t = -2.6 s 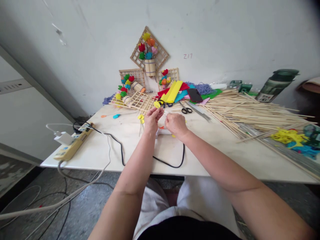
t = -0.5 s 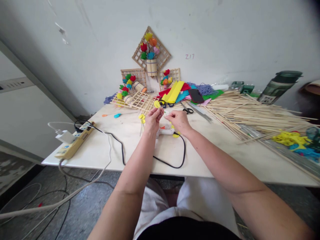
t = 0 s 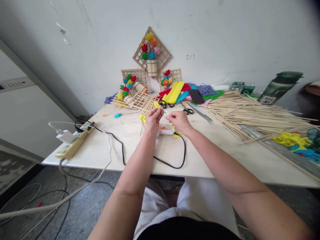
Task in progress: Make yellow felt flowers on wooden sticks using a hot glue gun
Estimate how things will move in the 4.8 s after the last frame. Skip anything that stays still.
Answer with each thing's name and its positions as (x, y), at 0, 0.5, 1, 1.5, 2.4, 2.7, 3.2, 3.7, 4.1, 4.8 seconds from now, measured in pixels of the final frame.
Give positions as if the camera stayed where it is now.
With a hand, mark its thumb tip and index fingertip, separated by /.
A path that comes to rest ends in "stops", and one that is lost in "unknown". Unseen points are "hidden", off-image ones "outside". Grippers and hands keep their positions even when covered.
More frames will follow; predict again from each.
yellow felt flower on a thin stem: (157, 106) (157, 106) (157, 106) (157, 106) (158, 105) (158, 105) (166, 107) (164, 107) (155, 104) (159, 105)
left hand: (161, 110)/(158, 109) (161, 109)/(158, 109) (161, 109)/(159, 108) (161, 109)/(158, 108) (160, 109)/(158, 108) (160, 109)/(157, 108) (167, 112)/(165, 110) (165, 112)/(163, 110) (157, 107)/(154, 107) (160, 109)/(158, 108)
right hand: (167, 117)/(167, 122) (165, 117)/(167, 120) (165, 118)/(168, 122) (164, 118)/(168, 122) (163, 120)/(168, 123) (162, 119)/(167, 124) (173, 108)/(171, 111) (175, 110)/(172, 111) (165, 128)/(163, 122) (179, 124)/(177, 123)

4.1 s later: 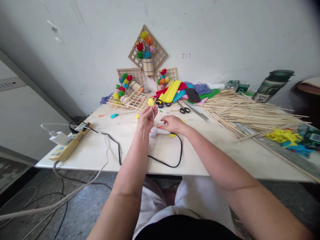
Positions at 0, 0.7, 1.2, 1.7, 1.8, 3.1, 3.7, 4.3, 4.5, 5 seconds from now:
yellow felt flower on a thin stem: (151, 103) (155, 104) (160, 106) (160, 107) (161, 106) (168, 112) (168, 112) (166, 110) stops
yellow felt petal on a thin stem: (172, 121) (172, 121) (171, 122) (171, 120) (172, 118) (169, 110) stops
left hand: (153, 107)/(150, 106) (156, 108)/(154, 107) (161, 111)/(158, 109) (161, 111)/(159, 109) (162, 111)/(160, 109) (169, 116)/(168, 114) stops
right hand: (162, 127)/(160, 122) (175, 123)/(173, 122) (171, 127)/(172, 126) (173, 118)/(172, 117) (173, 115)/(173, 115) (169, 105)/(172, 107) (169, 106)/(171, 106) (167, 107)/(167, 110) stops

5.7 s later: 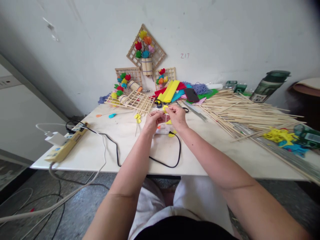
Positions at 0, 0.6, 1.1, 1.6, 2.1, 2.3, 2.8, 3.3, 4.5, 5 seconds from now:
yellow felt flower on a thin stem: (165, 109) (155, 105) stops
left hand: (164, 112)/(164, 114) (155, 107)/(154, 109) stops
right hand: (165, 107)/(166, 111) (159, 111)/(159, 116) (158, 115)/(158, 117) (155, 121)/(157, 121) (156, 119)/(158, 121) (159, 119)/(160, 121) (159, 118)/(160, 121) (158, 119)/(158, 121) stops

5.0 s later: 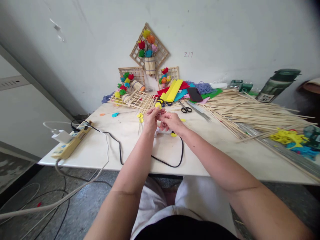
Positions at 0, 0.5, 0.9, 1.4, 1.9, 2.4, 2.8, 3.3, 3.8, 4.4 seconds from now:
yellow felt flower on a thin stem: (158, 107) (157, 108) (156, 108) (157, 109) (157, 110) (157, 108) (158, 107) (155, 109) (154, 108) (150, 105)
left hand: (160, 107)/(158, 110) (160, 107)/(157, 111) (158, 106)/(156, 112) (157, 105)/(157, 109) (156, 106)/(156, 109) (160, 107)/(158, 112) (162, 107)/(158, 114) (154, 105)/(154, 108) (152, 104)/(153, 106) (149, 103)/(151, 105)

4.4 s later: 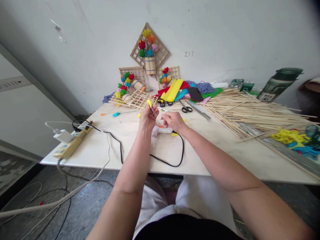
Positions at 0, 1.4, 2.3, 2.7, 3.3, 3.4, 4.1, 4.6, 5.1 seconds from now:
white hot glue gun: (164, 131) (171, 101) (168, 103) (166, 104) (169, 102) (169, 102) (167, 103) (166, 105) (166, 106)
right hand: (162, 116)/(161, 121) (167, 109)/(168, 115) (164, 111)/(169, 115) (163, 112)/(170, 117) (164, 110)/(172, 116) (165, 110)/(172, 116) (163, 112)/(171, 116) (162, 115)/(171, 118) (162, 116)/(169, 118)

